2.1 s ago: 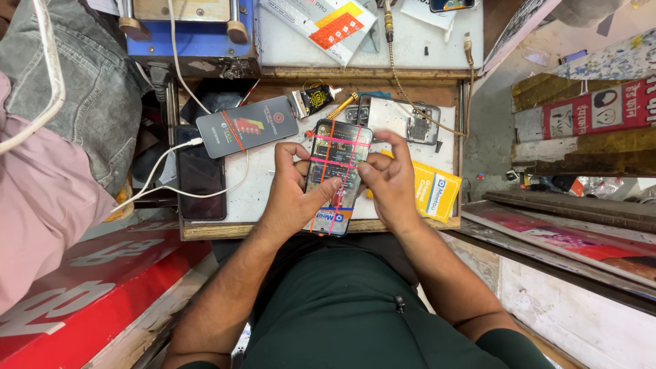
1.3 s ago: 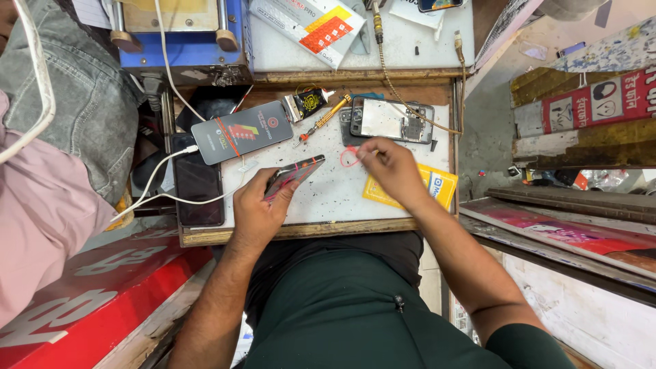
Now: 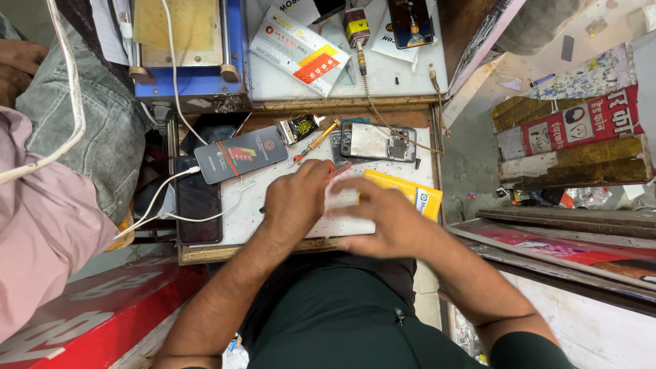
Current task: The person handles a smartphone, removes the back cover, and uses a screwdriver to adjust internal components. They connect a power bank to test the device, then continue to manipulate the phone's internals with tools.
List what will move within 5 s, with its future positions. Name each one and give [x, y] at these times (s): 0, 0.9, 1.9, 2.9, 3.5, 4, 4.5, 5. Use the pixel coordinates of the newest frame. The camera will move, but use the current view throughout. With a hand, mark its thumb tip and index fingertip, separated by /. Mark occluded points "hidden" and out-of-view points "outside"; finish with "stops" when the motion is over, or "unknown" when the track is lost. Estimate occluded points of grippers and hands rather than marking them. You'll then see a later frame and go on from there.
smartphone wrapped in rubber bands: [330, 176] [324, 195] [337, 211] [327, 212] [310, 175] [302, 165] [350, 184] [340, 189]
pink rubber band: [333, 190] [329, 175] hidden [336, 180] [374, 160] [346, 171] [343, 188] [343, 178]
left hand: [320, 184]/[325, 169] [325, 185]/[324, 163] [332, 220]/[334, 198] [321, 214]/[335, 175] [317, 187]/[310, 160] [309, 175]/[302, 153] [328, 202]/[336, 184] [339, 193]/[331, 156]
right hand: [358, 237]/[348, 206] [355, 178]/[355, 167] [339, 187]/[342, 193] [348, 203]/[347, 201] [464, 144]/[440, 144] [421, 172]/[406, 174] [345, 239]/[347, 218] [367, 187]/[370, 178]

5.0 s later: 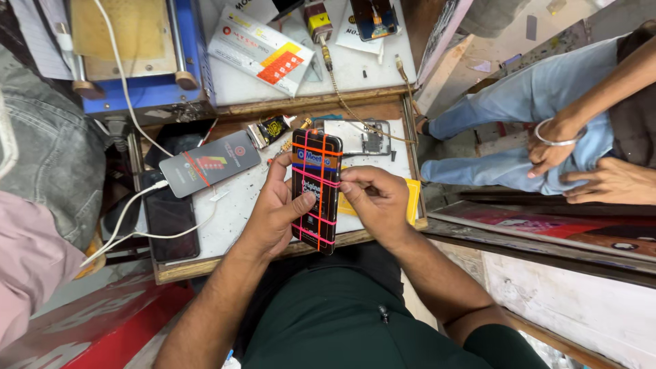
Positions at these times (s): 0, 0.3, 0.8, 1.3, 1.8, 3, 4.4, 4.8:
smartphone wrapped in rubber bands: [316, 191] [324, 192] [336, 181] [364, 189] [517, 184] [589, 193] [592, 201] [607, 191]
opened smartphone with exposed battery: [209, 163] [209, 163] [209, 163] [209, 163] [220, 162] [371, 196] [302, 205] [302, 205]
pink rubber band: [318, 178] [326, 180] [335, 168] [360, 180] [521, 169] [598, 177] [611, 185] [610, 182]
left hand: [313, 196]/[303, 157] [322, 196]/[314, 161] [327, 184]/[309, 159] [356, 193]/[337, 178] [217, 155]/[206, 137] [374, 208]/[380, 199] outside [513, 242]/[540, 177]
right hand: [344, 186]/[345, 176] [350, 191]/[352, 185] [367, 181]/[367, 170] [382, 182]/[366, 179] [535, 182]/[520, 166] [610, 194]/[593, 178] [619, 195]/[602, 168] [617, 210]/[606, 181]

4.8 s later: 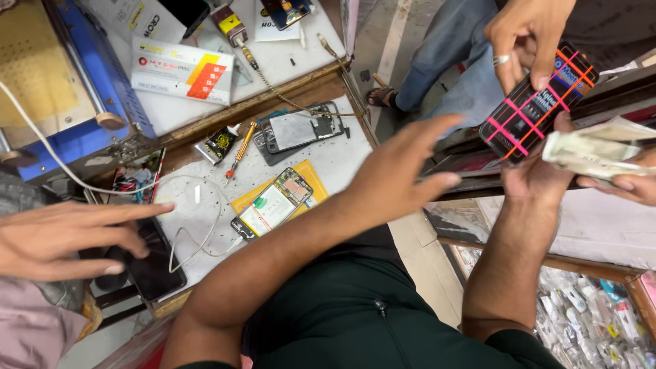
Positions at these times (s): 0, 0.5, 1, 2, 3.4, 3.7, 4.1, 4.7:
smartphone wrapped in rubber bands: [539, 103] [542, 1] hidden hidden hidden hidden hidden hidden
opened smartphone with exposed battery: [273, 204] [273, 204] [273, 204] [273, 204] [273, 204] [273, 204] [275, 205] [266, 185]
folded banknotes: [597, 152] [601, 200] [366, 190] [401, 199] hidden hidden hidden hidden
left hand: [462, 180]/[463, 109] [583, 213]/[605, 181] [349, 196]/[349, 178] [354, 236]/[356, 211] [411, 275]/[401, 272] [376, 260]/[371, 250] [254, 222]/[243, 207] [266, 218]/[254, 209]
right hand: [567, 118]/[551, 94] [616, 202]/[627, 159] [389, 198]/[378, 184] [403, 201]/[395, 174] [402, 231]/[378, 229] [371, 257]/[363, 252] [372, 246]/[357, 240] [275, 219]/[274, 204]

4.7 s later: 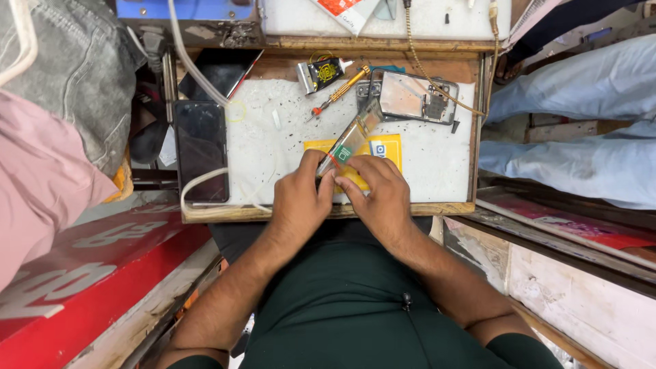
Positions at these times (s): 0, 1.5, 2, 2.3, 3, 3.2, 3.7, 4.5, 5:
opened smartphone with exposed battery: [348, 141] [301, 101] [355, 193] [350, 163] [358, 173] stops
phone midframe with silver plate: [415, 98] [415, 98] [415, 98] [415, 98] [415, 98] [415, 98] [414, 99] [294, 128] [290, 125]
black motherboard cover plate: [436, 104] [436, 104] [436, 104] [436, 104] [436, 104] [436, 104] [436, 104] [315, 124] [317, 125]
red rubber band: [336, 162] [291, 132] [386, 70] [448, 29] outside stops
left hand: [332, 175]/[324, 159] [291, 150]/[291, 123] [322, 198]/[337, 181] [320, 169]/[329, 146] [332, 203]/[345, 160] [331, 193]/[342, 157] [397, 127]/[422, 89] [294, 161]/[289, 120] [314, 150]/[314, 112]
right hand: [341, 181]/[349, 165] [391, 154]/[394, 158] [383, 108]/[382, 113] [452, 36]/[448, 39] unknown

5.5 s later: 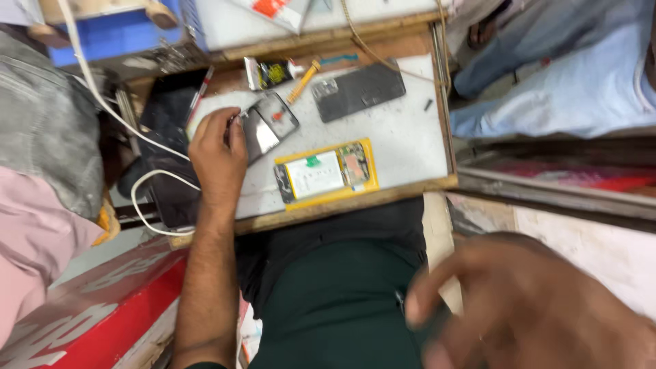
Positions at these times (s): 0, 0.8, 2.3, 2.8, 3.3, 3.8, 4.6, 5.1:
black motherboard cover plate: [234, 125] [358, 190] [337, 172] [336, 185] [323, 163] [355, 164] [351, 159] [353, 165]
left hand: [239, 122]/[236, 112] [330, 207]/[328, 188] [323, 179]/[322, 177] [322, 203]/[329, 187] [333, 185]/[324, 160] [359, 191]/[357, 161] [349, 192]/[353, 165] [319, 175]/[315, 142]
right hand: [494, 340]/[481, 351] [385, 180]/[369, 174] [352, 165]/[346, 161] [346, 179]/[337, 175] [405, 142]/[400, 135] [387, 158]/[384, 151] [365, 175]/[362, 162] [364, 172]/[366, 160]

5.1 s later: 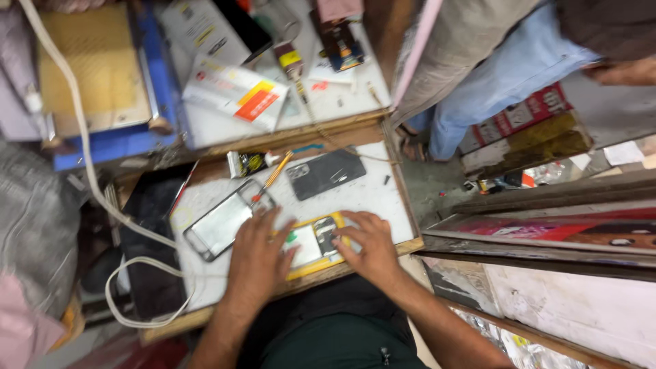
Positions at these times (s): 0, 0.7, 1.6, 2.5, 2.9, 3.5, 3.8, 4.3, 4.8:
phone midframe with silver plate: [228, 220] [228, 218] [262, 215] [304, 246] stops
left hand: [296, 249]/[292, 219] [235, 228]/[228, 198] [228, 229]/[265, 204] [302, 277]/[303, 243] [304, 277]/[305, 241] [302, 275]/[304, 243] [300, 275]/[297, 240] [251, 269]/[247, 251] [258, 271]/[255, 257]
right hand: [338, 243]/[339, 231] [367, 216]/[361, 209] [280, 222]/[292, 170] [343, 252]/[334, 237] [335, 256]/[327, 237] [334, 255]/[323, 239] [333, 257]/[324, 239] [300, 289]/[281, 260] [284, 303]/[265, 265]

